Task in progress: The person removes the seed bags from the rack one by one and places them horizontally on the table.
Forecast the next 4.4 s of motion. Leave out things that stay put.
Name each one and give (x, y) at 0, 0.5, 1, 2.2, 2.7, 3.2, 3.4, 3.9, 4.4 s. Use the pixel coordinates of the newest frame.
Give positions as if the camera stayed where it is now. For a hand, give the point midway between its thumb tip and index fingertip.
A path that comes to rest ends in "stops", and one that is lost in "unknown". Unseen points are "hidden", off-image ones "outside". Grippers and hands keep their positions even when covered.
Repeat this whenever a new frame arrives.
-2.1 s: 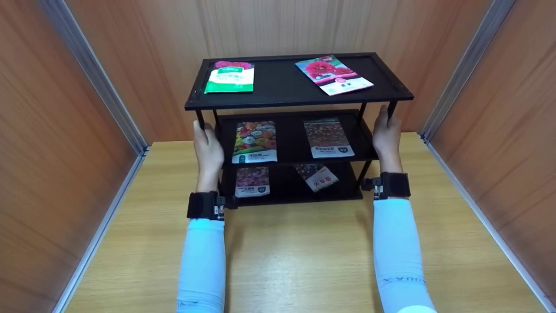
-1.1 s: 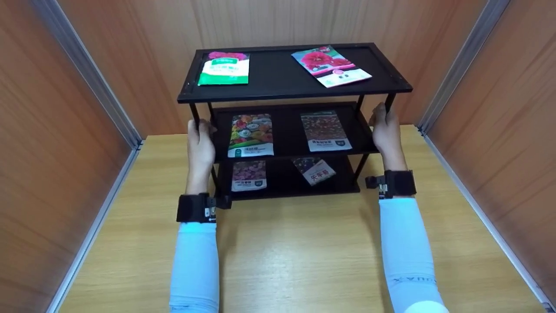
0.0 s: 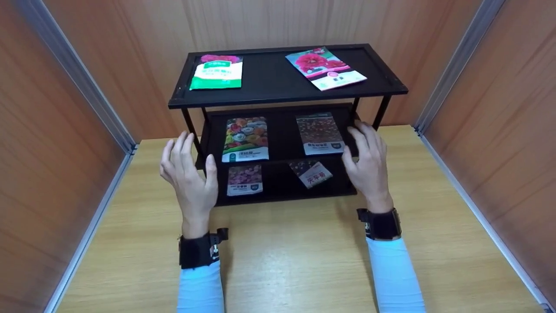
pink hollyhock seed packet: (325, 69) (325, 69) (325, 69) (321, 66) (320, 68) (322, 75) (325, 75) (328, 93) (327, 129)
left hand: (196, 146) (244, 134) (299, 95) (319, 83) (320, 82) (319, 85) (315, 83) (316, 108) (315, 150)
right hand: (344, 137) (342, 135) (351, 81) (346, 66) (348, 67) (352, 79) (355, 80) (353, 89) (340, 115)

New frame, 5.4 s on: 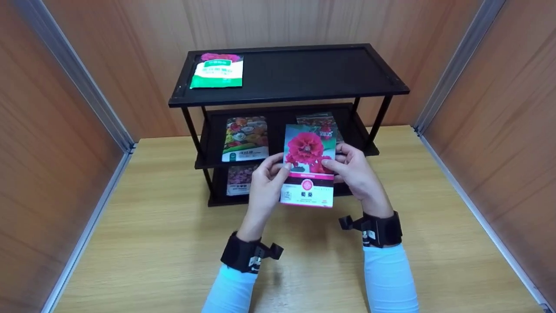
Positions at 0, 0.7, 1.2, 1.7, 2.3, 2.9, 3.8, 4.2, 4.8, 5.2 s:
pink hollyhock seed packet: (308, 165) (305, 176) (308, 187) (314, 196) (328, 206) (347, 206) (366, 223) (369, 223) (370, 223) (375, 233)
left hand: (284, 159) (291, 173) (290, 183) (293, 190) (305, 202) (327, 200) (346, 221) (347, 220) (347, 221) (339, 212)
right hand: (321, 156) (322, 167) (320, 176) (324, 178) (335, 190) (359, 188) (377, 209) (379, 208) (381, 210) (383, 196)

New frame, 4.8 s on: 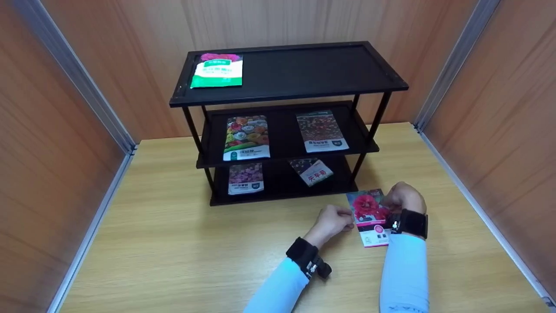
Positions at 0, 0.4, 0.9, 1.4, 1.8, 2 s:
left hand: (349, 218) (340, 210) (319, 187) (308, 175) (267, 165) (228, 120)
right hand: (382, 207) (383, 192) (361, 174) (339, 164) (303, 159) (292, 111)

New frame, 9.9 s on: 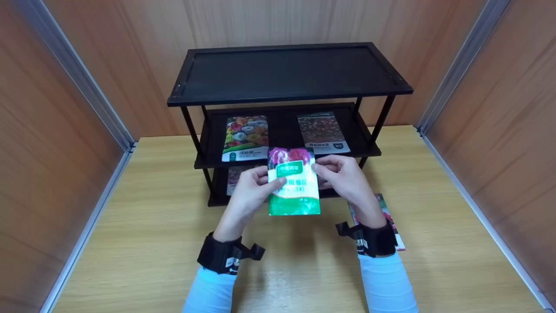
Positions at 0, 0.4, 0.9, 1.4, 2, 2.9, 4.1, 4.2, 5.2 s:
green and white seed packet: (293, 181) (310, 189) (324, 197) (331, 210) (336, 217) (337, 221) stops
left hand: (280, 175) (296, 185) (308, 200) (311, 210) (317, 218) (318, 221) (316, 219) (315, 218) (303, 139)
right hand: (309, 166) (322, 176) (335, 184) (341, 198) (346, 205) (347, 208) (344, 200) (342, 198) (328, 138)

